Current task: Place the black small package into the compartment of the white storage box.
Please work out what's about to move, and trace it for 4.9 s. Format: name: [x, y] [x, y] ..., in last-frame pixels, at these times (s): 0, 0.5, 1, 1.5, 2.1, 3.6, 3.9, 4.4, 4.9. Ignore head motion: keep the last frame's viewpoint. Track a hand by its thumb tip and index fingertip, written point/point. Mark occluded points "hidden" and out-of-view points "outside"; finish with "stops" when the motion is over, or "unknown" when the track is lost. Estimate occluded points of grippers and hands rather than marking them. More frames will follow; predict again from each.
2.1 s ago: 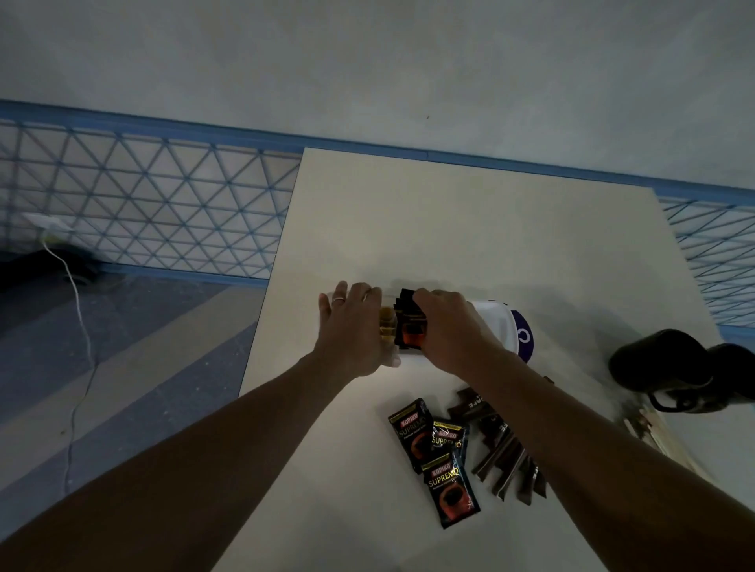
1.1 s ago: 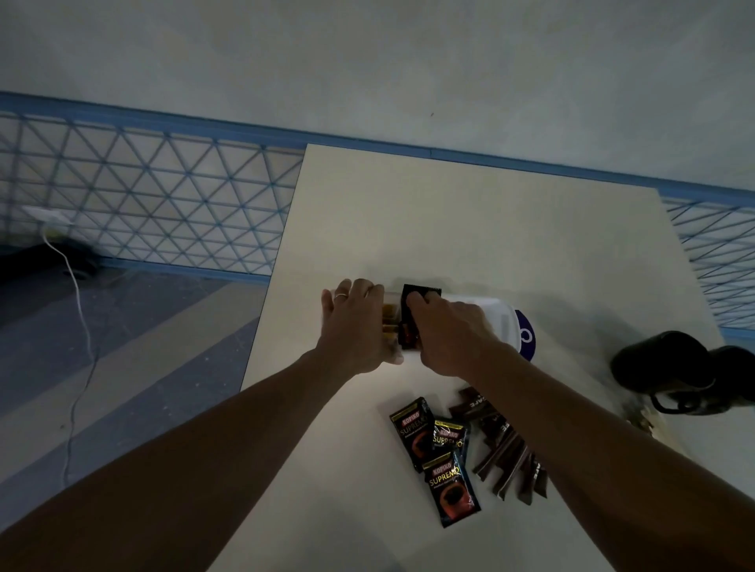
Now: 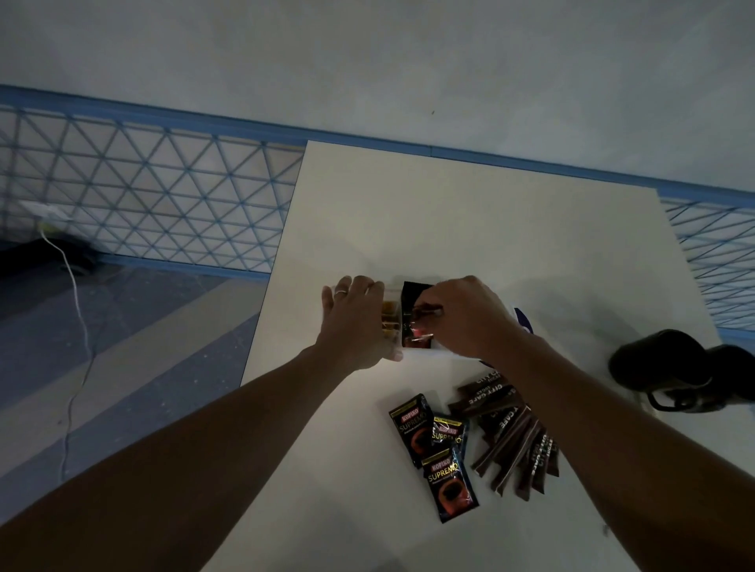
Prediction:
bunch of small black packages: [416, 313] [418, 311] [416, 312] [416, 314] [417, 313] [415, 294] stops
bunch of small black packages: [434, 453] [434, 453] [434, 453] [434, 453] [434, 453] [434, 453] [437, 449] [427, 448] [430, 428]
left hand: [406, 354]/[382, 283] [406, 351]/[382, 287] [405, 352]/[381, 283] [405, 352]/[380, 285] [405, 353]/[382, 283] [432, 372]/[427, 354] [421, 428]/[399, 390] [408, 440]/[403, 417] [412, 421]/[427, 399]
right hand: [425, 319]/[412, 310] [428, 336]/[416, 322] [431, 331]/[420, 323] [421, 343]/[420, 269] [419, 323]/[427, 290] [446, 415]/[445, 394] [433, 477]/[454, 396] [429, 484]/[443, 421] [453, 443]/[437, 417]

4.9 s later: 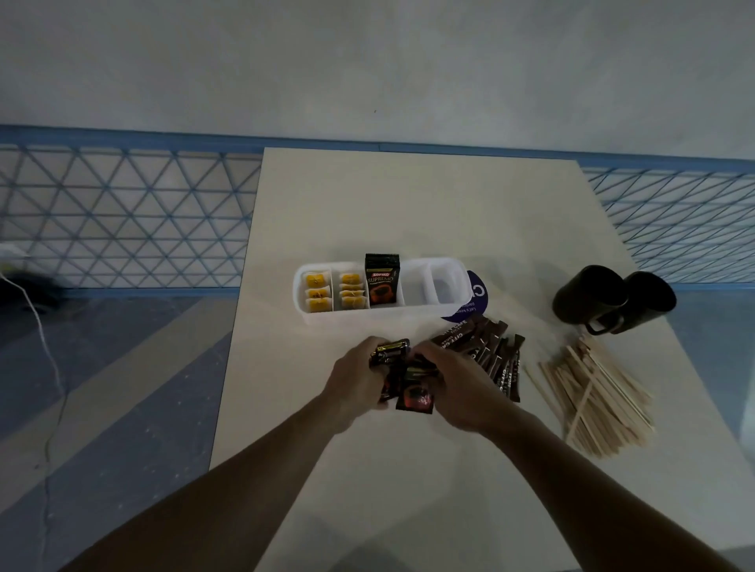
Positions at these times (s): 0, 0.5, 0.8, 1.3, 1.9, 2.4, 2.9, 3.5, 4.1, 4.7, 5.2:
bunch of small black packages: [403, 376] [400, 363] [402, 354] [400, 352] [394, 331] [397, 290] [387, 281] [383, 285] [381, 288] stops
left hand: [386, 368]/[396, 347] [392, 338]/[403, 327] [396, 333]/[411, 340] [399, 351]/[413, 342] [398, 362]/[404, 345] [391, 320]/[384, 293] [369, 311]/[342, 256] stops
right hand: [423, 381]/[406, 361] [420, 363]/[397, 317] [422, 341]/[403, 306] [419, 319]/[404, 302] [416, 312]/[398, 298] [406, 294]/[397, 284] [398, 280]/[390, 272] [402, 280]/[394, 278] [389, 293]/[389, 267] [389, 277]/[384, 243] [392, 299]/[383, 259]

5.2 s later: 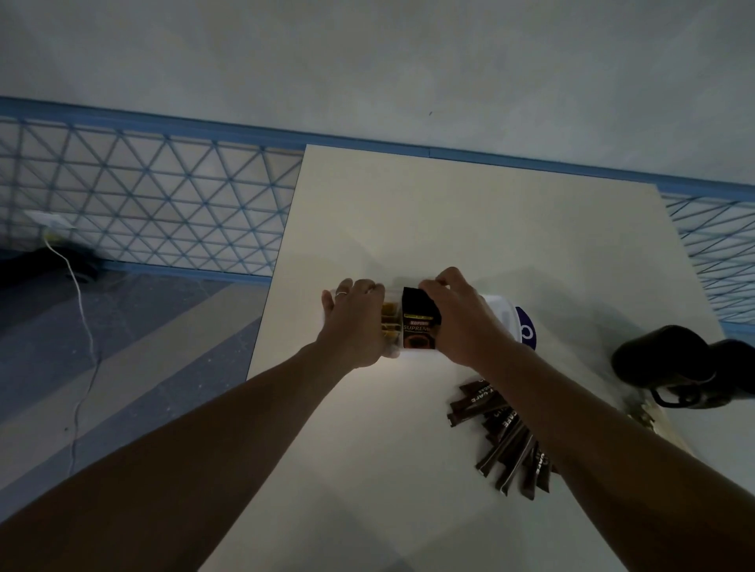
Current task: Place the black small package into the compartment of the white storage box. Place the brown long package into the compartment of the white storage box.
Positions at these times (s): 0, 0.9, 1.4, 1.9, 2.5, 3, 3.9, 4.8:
bunch of long brown packages: hidden hidden [489, 419] [516, 409] [512, 397] [482, 420] [482, 427] [461, 439]
bunch of long brown packages: hidden hidden [550, 456] [561, 451] [557, 428] [566, 428] [567, 441] [578, 452]
left hand: [400, 351]/[381, 288] [404, 335]/[389, 280] [466, 399]/[464, 385] [488, 423]/[502, 404] [497, 404]/[513, 387] [481, 422]/[477, 412] [487, 425]/[478, 396] [467, 432]/[462, 412]
right hand: [429, 338]/[423, 291] [484, 342]/[494, 300] [562, 452]/[566, 434] [571, 464]/[582, 442] [560, 446]/[564, 436] [560, 434]/[559, 440] [567, 447]/[562, 445] [568, 440]/[568, 447]

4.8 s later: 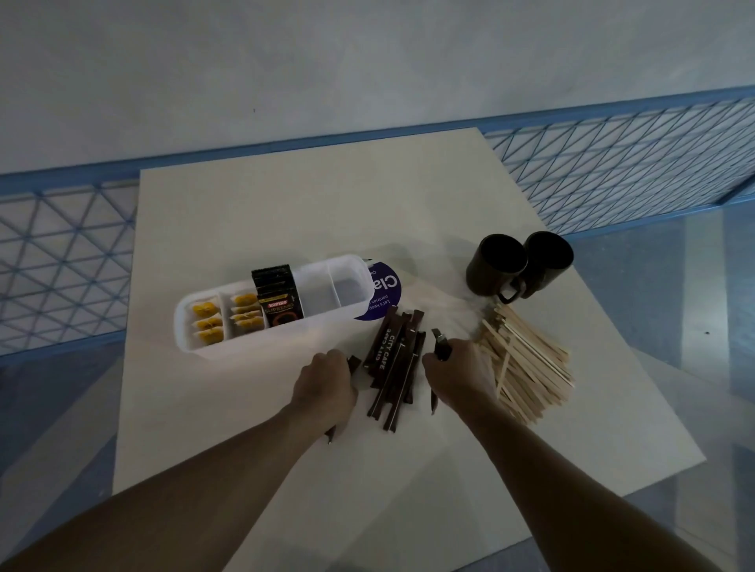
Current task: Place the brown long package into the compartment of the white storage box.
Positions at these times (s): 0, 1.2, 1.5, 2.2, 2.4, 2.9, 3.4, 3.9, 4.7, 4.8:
bunch of long brown packages: [343, 392] [304, 249] [299, 259] [297, 276] [294, 276] [303, 281] stops
bunch of long brown packages: [439, 363] [339, 243] [327, 247] [318, 269] [310, 275] [320, 283] [316, 277] [319, 282] stops
left hand: [350, 384]/[343, 369] [301, 239]/[299, 234] [296, 252]/[295, 255] [288, 257]/[287, 240] [288, 257]/[286, 240] [297, 254]/[290, 236] [287, 247]/[295, 246] [279, 244]/[275, 235] [384, 345]/[377, 345] [388, 343]/[379, 339]
right hand: [430, 357]/[430, 363] [329, 220]/[318, 231] [318, 225]/[305, 235] [306, 241]/[305, 247] [297, 243]/[299, 258] [326, 294]/[329, 279] [306, 255]/[298, 243] [320, 258]/[309, 235] [412, 352]/[420, 359] [406, 361]/[424, 374]

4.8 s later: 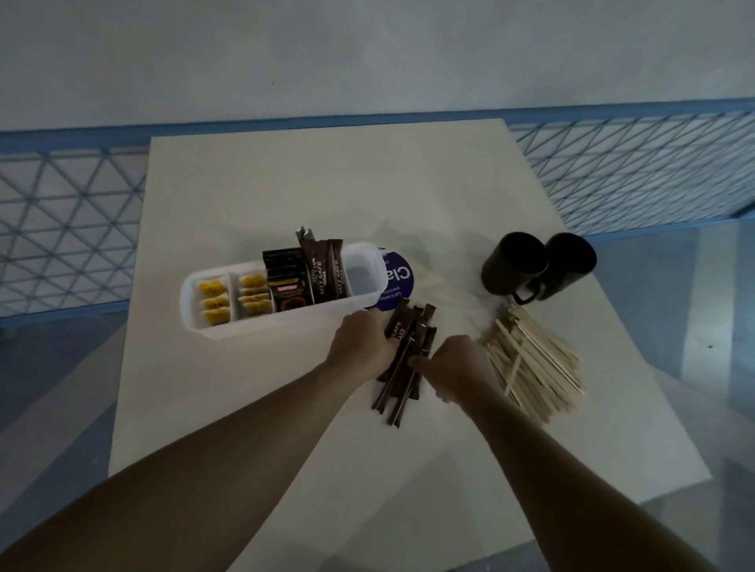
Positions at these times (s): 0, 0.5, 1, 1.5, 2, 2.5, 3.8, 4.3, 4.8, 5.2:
bunch of long brown packages: [395, 330] [393, 341] [382, 362] [390, 349] [380, 356] [366, 343] [354, 364] [367, 339] [391, 332] [384, 329]
bunch of long brown packages: [414, 368] [415, 370] [432, 358] [438, 368] [429, 370] [435, 372] [440, 376] [439, 346] [453, 334] [444, 311]
single long brown package: hidden hidden hidden hidden [364, 425] [372, 429] [264, 483] stops
left hand: [398, 336]/[388, 331] [386, 353]/[385, 338] [384, 375]/[370, 360] [406, 392]/[375, 346] [373, 380]/[365, 354] [367, 350]/[359, 347] [355, 373]/[343, 378] [367, 344]/[358, 341] [388, 343]/[378, 341] [391, 336]/[380, 334]
right hand: [414, 356]/[432, 370] [410, 370]/[422, 372] [439, 336]/[445, 344] [431, 351]/[444, 358] [423, 371]/[449, 354] [433, 369]/[441, 359] [439, 368]/[445, 368] [431, 329]/[428, 336] [437, 317]/[431, 321] [426, 299]/[419, 304]

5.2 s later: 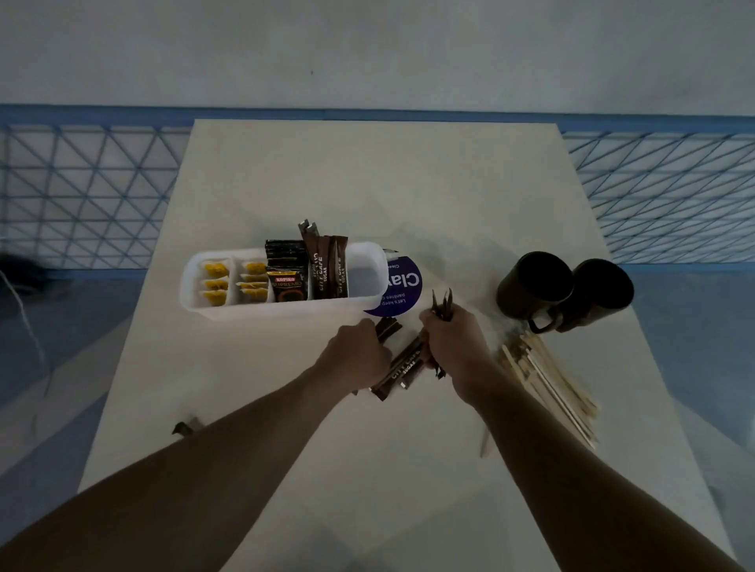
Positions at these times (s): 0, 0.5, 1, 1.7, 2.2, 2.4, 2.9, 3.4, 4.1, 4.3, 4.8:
bunch of long brown packages: [380, 337] [351, 263] [306, 230] [307, 245] [309, 256] [313, 258] stops
bunch of long brown packages: [441, 330] [405, 266] [349, 230] [335, 247] [339, 262] [339, 263] [330, 264] [333, 264] [322, 265] stops
single long brown package: [185, 429] [185, 429] [185, 429] [185, 429] [185, 429] [185, 429] [185, 429] [185, 429] [185, 429] [185, 429] [196, 466]
left hand: [384, 346]/[375, 342] [361, 271]/[373, 274] [320, 235]/[326, 229] [319, 237]/[313, 215] [300, 230]/[287, 203] [306, 230]/[302, 225] [303, 223]/[306, 208] [304, 222]/[307, 213] [214, 307]/[217, 309] [200, 360]/[190, 357] [215, 426]/[177, 415]
right hand: [427, 313]/[420, 318] [397, 263]/[383, 253] [339, 230]/[326, 219] [328, 223]/[323, 225] [340, 263]/[360, 225] [334, 284]/[355, 256] [331, 242]/[346, 223] [343, 236]/[347, 225] [253, 329]/[251, 324] [240, 365]/[239, 356] [238, 402]/[239, 371]

